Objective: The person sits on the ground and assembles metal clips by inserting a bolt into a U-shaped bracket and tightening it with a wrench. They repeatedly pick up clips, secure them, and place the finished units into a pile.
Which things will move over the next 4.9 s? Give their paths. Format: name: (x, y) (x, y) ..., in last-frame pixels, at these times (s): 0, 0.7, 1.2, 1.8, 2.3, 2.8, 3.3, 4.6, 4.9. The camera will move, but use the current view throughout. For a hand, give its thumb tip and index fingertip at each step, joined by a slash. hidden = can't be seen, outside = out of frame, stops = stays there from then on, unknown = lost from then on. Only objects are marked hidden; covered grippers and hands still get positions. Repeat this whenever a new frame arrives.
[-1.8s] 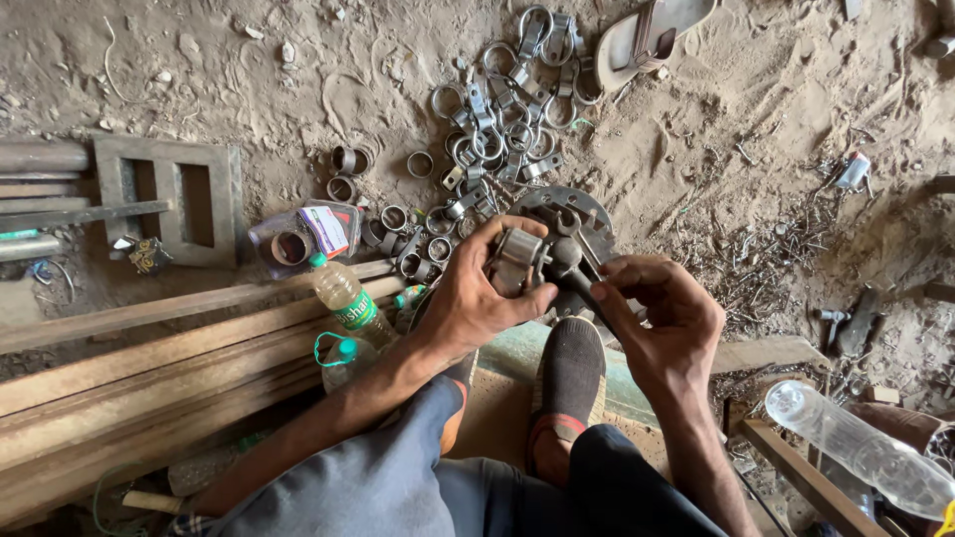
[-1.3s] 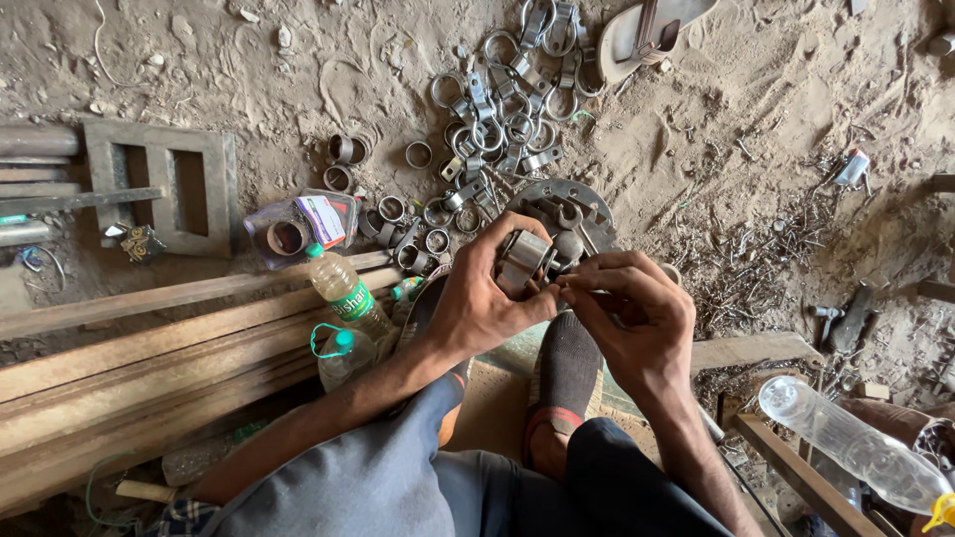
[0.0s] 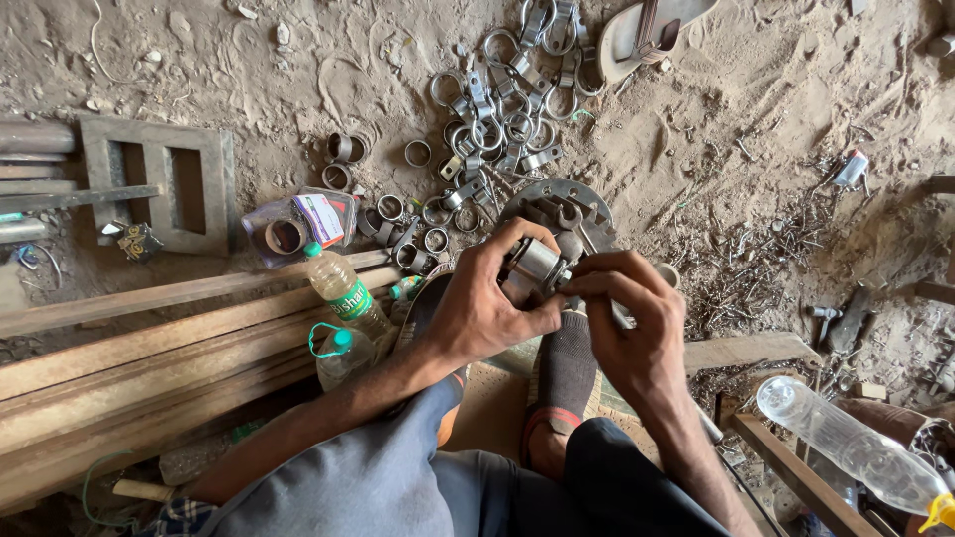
U-shaped metal clip with bolt and bracket: (534, 270) (531, 267) (530, 267) (538, 280) (546, 282) (554, 275) (551, 278) (547, 300) (558, 337)
open-ended steel wrench: (583, 236) (583, 236) (583, 236) (583, 236) (583, 236) (583, 236) (583, 236) (692, 253) (611, 308)
left hand: (569, 306)/(556, 251) (564, 302)/(552, 248) (564, 302)/(550, 249) (565, 308)/(557, 259) (576, 307)/(560, 243) (564, 308)/(559, 255) (557, 313)/(546, 253) (549, 336)/(554, 323) (542, 379)/(536, 360)
right hand: (592, 288)/(572, 290) (592, 282)/(575, 270) (581, 284)/(575, 259) (578, 286)/(578, 290) (573, 297)/(585, 288) (571, 288)/(586, 293) (564, 294)/(575, 298) (700, 256)/(674, 246) (645, 290)/(636, 284)

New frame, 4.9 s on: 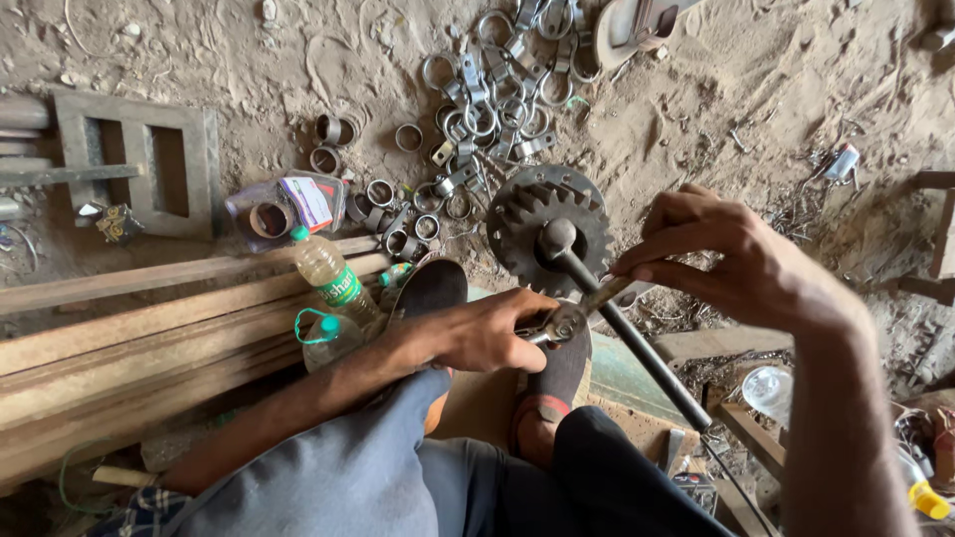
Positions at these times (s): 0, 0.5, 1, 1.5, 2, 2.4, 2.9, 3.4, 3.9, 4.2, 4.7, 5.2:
U-shaped metal clip with bolt and bracket: (549, 325) (522, 282) (522, 256) (525, 352) (526, 259) (523, 249) (525, 363) (520, 282) (514, 275) (484, 326) (430, 285) (520, 273)
open-ended steel wrench: (604, 295) (574, 262) (606, 270) (560, 337) (584, 257) (601, 262) (562, 346) (571, 264) (591, 274) (540, 322) (491, 282) (567, 273)
left hand: (533, 367)/(527, 348) (524, 316)/(531, 293) (513, 293)/(522, 262) (512, 385)/(531, 345) (528, 292)/(534, 255) (533, 284)/(525, 254) (502, 393)/(524, 367) (520, 315)/(527, 294) (511, 307)/(514, 267) (475, 363)/(498, 321) (440, 319)/(456, 275) (507, 316)/(518, 258)
right hand: (638, 278)/(629, 273) (598, 251)/(593, 245) (634, 281)/(629, 272) (577, 321)/(578, 306) (607, 255)/(611, 252) (623, 235)/(643, 249) (568, 349)/(580, 323) (578, 271)/(605, 248) (593, 285)/(623, 270) (549, 333)/(555, 301) (491, 294)/(512, 271) (571, 281)/(583, 275)

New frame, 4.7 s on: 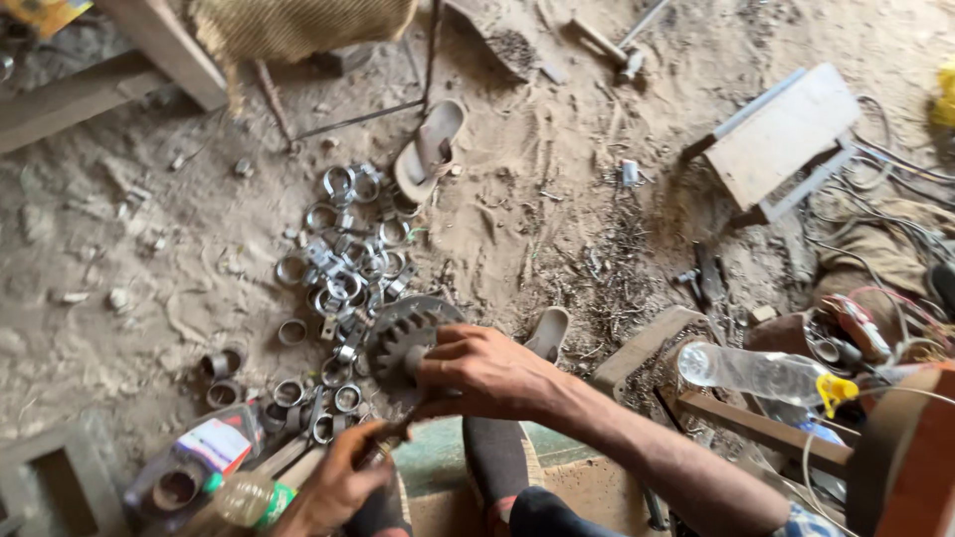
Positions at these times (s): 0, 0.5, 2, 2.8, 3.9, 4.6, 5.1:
U-shaped metal clip with bolt and bracket: (376, 445) (438, 390) (455, 408) (393, 385) (437, 372) (424, 395) (455, 405)
open-ended steel wrench: (409, 418) (471, 367) (485, 364) (446, 369) (480, 354) (484, 372) (490, 388)
left hand: (399, 471)/(397, 420) (446, 433)/(431, 378) (467, 435)/(449, 397) (414, 402)/(378, 355) (446, 394)/(419, 343) (434, 414)/(408, 368) (446, 436)/(438, 394)
right hand: (421, 424)/(429, 393) (480, 372)/(488, 360) (491, 387)/(488, 351) (449, 374)/(459, 374) (497, 356)/(487, 343) (491, 378)/(489, 364) (511, 386)/(508, 371)

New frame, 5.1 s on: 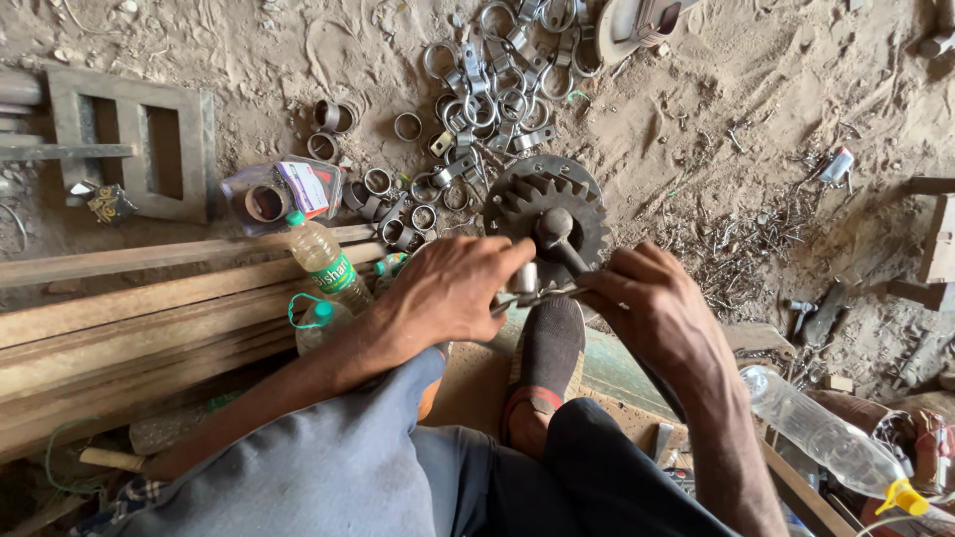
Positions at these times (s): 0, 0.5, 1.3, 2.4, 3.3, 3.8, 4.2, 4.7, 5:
U-shaped metal clip with bolt and bracket: (521, 286) (512, 270) (501, 236) (513, 219) (531, 229) (523, 216) (509, 247) (461, 230) (433, 236)
open-ended steel wrench: (561, 292) (690, 217) (595, 236) (585, 257) (556, 262) (545, 262) (521, 279) (533, 242) (498, 234)
left hand: (496, 307)/(512, 268) (528, 294)/(531, 286) (500, 216)/(516, 196) (529, 264)/(519, 223) (501, 231)/(529, 232) (531, 257)/(527, 226) (511, 279)/(502, 244) (462, 231)/(455, 224) (439, 249)/(436, 209)
right hand: (582, 303)/(588, 288) (680, 217)/(675, 213) (560, 305)/(585, 264) (594, 270)/(599, 270) (561, 270)/(560, 274) (550, 272)/(545, 318) (532, 296)/(513, 323) (508, 282)/(539, 265) (463, 269)/(491, 248)

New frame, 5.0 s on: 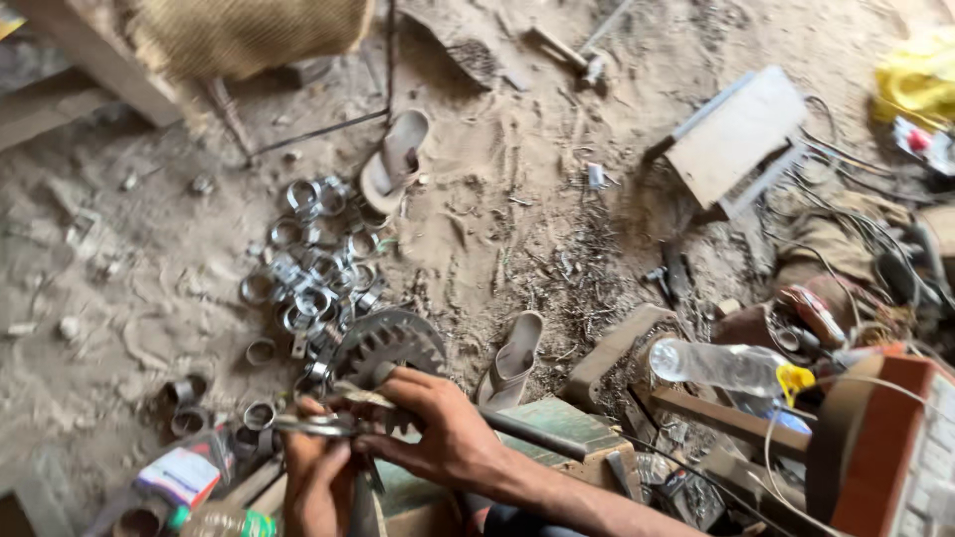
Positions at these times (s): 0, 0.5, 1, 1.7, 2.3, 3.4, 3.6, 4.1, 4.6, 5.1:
U-shaped metal clip with bolt and bracket: (331, 431) (330, 442) (391, 405) (400, 399) (400, 405) (382, 396) (378, 393) (373, 369) (358, 359) (356, 364)
open-ended steel wrench: (373, 398) (363, 405) (460, 375) (437, 394) (436, 403) (436, 406) (436, 396) (469, 332) (424, 358) (405, 374)
left hand: (342, 439)/(321, 406) (290, 414)/(313, 409) (362, 376)/(389, 382) (380, 356)/(403, 366) (393, 362)/(406, 387) (332, 356)/(365, 383) (332, 355)/(362, 381) (382, 377)/(355, 357) (385, 374)/(353, 359) (376, 378)/(354, 371)
right hand: (361, 449)/(374, 413) (385, 418)/(358, 392) (482, 381)/(454, 368) (467, 392)/(439, 391) (469, 400)/(440, 399) (436, 416)/(427, 359) (443, 404)/(433, 377) (482, 345)/(471, 330) (450, 367)/(430, 348) (426, 392)/(402, 358)

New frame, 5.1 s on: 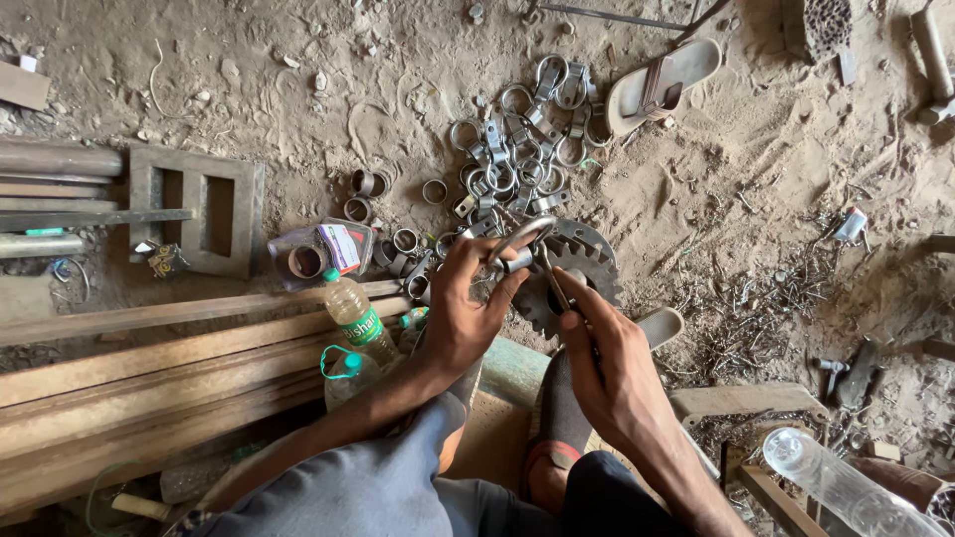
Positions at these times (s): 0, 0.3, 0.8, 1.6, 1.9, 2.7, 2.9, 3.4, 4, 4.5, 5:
U-shaped metal clip with bolt and bracket: (516, 249) (525, 260) (515, 248) (476, 251) (472, 251) (480, 264) (489, 283) (488, 281) (504, 253) (499, 270) (489, 279)
open-ended steel wrench: (557, 286) (558, 288) (542, 291) (527, 277) (514, 281) (506, 308) (510, 320) (558, 289) (557, 290) (541, 302) (529, 306)
left hand: (523, 272)/(511, 254) (525, 279)/(526, 253) (524, 258)/(499, 224) (422, 191)/(450, 212) (420, 197)/(456, 223) (458, 200)/(484, 231) (497, 226)/(507, 260) (475, 205)/(483, 247) (475, 227)/(482, 251) (443, 211)/(475, 247) (452, 206)/(468, 246)
right hand: (566, 314)/(561, 271) (569, 317)/(561, 276) (553, 324)/(546, 277) (561, 339)/(538, 275) (556, 341)/(526, 277) (534, 355)/(514, 297) (543, 365)/(514, 311) (598, 326)/(579, 291) (581, 324)/(562, 283) (548, 340)/(548, 282) (535, 356)/(538, 290)

